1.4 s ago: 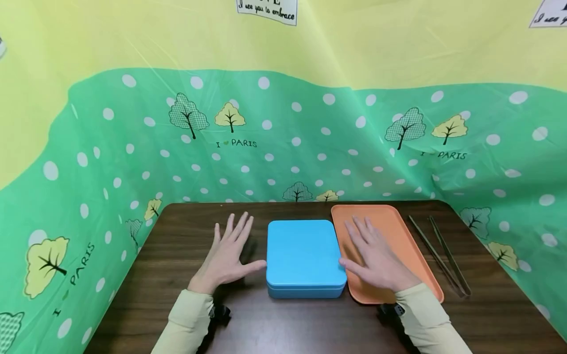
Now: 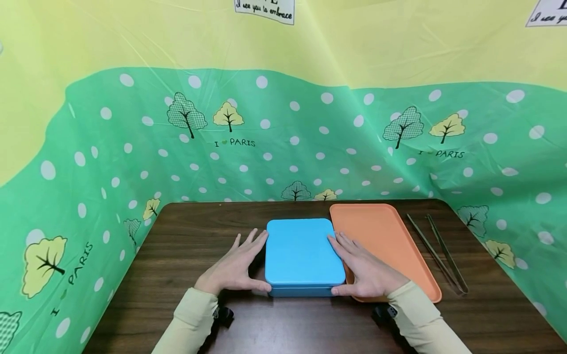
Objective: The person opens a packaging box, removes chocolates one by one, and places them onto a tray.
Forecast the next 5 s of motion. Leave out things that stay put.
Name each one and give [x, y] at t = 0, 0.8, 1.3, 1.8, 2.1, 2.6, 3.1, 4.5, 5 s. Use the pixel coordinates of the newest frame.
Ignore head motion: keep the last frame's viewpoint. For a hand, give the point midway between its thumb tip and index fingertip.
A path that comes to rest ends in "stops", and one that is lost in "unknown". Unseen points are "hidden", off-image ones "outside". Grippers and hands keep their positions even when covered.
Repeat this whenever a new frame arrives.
blue square tin lid: [304, 252] [304, 248] [305, 245] [305, 240] [303, 238] [301, 226] [301, 230] [236, 235] [214, 245]

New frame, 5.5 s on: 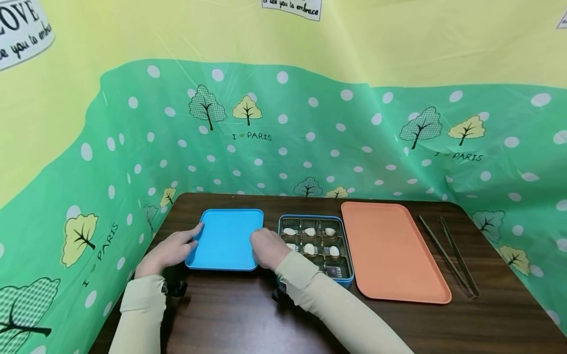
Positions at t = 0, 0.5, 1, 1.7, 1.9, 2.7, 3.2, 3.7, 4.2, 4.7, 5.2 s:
metal tongs: [450, 257] [450, 257] [450, 257] [450, 257] [450, 257] [450, 257] [450, 257] [451, 256] [452, 256] [451, 252] [445, 240]
left hand: [208, 233] [212, 238] [214, 240] [214, 241] [214, 240] [270, 238] [290, 246] stops
right hand: [265, 251] [265, 258] [266, 260] [266, 260] [265, 256] [325, 225] [418, 232] unknown

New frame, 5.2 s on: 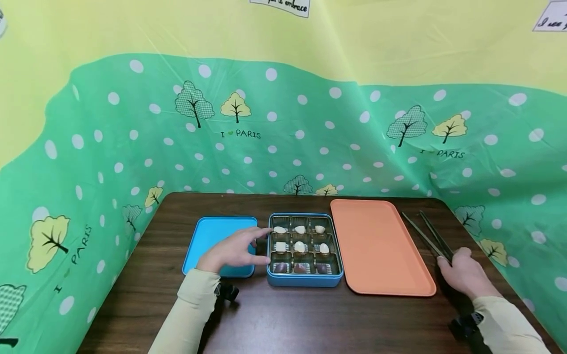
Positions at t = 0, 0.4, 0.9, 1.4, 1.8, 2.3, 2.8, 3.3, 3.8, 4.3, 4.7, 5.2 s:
metal tongs: [430, 236] [425, 226] [382, 212] [336, 217] [319, 220] [307, 220] [301, 219] [302, 221] [302, 222] [310, 223] [314, 225] [318, 222]

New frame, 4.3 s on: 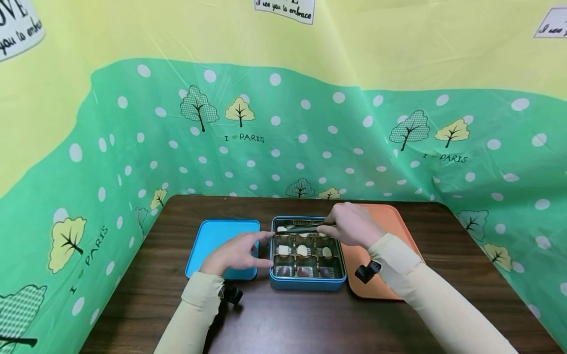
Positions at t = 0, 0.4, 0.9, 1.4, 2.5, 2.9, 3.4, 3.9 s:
metal tongs: [313, 226] [316, 227] [321, 225] [342, 216] [378, 230] [378, 232] [378, 233] [380, 226]
white oval chocolate: [282, 229] [283, 228] [286, 223] [307, 211] [347, 224] [346, 228] stops
right hand: [332, 236] [337, 237] [346, 236] [364, 223] [402, 237] [399, 240] [399, 240] [403, 232]

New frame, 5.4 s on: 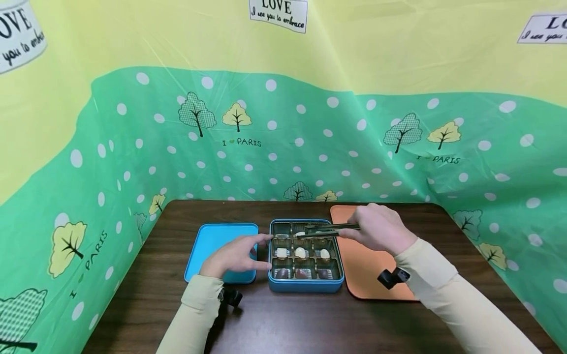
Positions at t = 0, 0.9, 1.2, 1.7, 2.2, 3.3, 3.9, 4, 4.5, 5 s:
metal tongs: [330, 230] [322, 225] [323, 225] [322, 224] [324, 225] [321, 221] [322, 220] [322, 220] [324, 222] [330, 218]
right hand: [360, 239] [337, 227] [340, 227] [340, 225] [343, 227] [336, 220] [336, 222] [337, 222] [341, 222] [354, 225]

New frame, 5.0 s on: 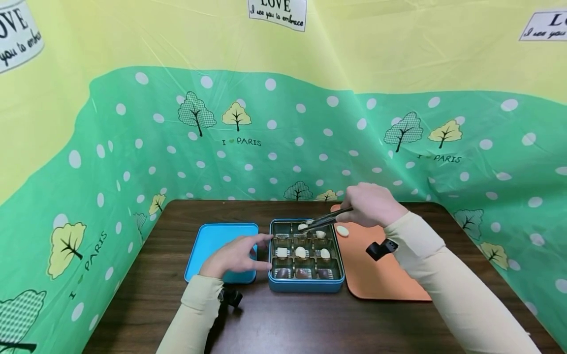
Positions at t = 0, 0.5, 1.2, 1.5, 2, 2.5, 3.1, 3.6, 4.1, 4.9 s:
metal tongs: [330, 217] [345, 218] [387, 224] [392, 228] [394, 228] [393, 228] [373, 225] [353, 228] [348, 227] [347, 226]
white shell-shaped chocolate: [303, 227] [312, 222] [353, 226] [360, 230] [362, 230] [362, 233] [362, 233] [362, 233] hidden hidden
right hand: [354, 225] [367, 222] [408, 228] [413, 232] [414, 234] [416, 232] [395, 229] [375, 233] [369, 236] [362, 234]

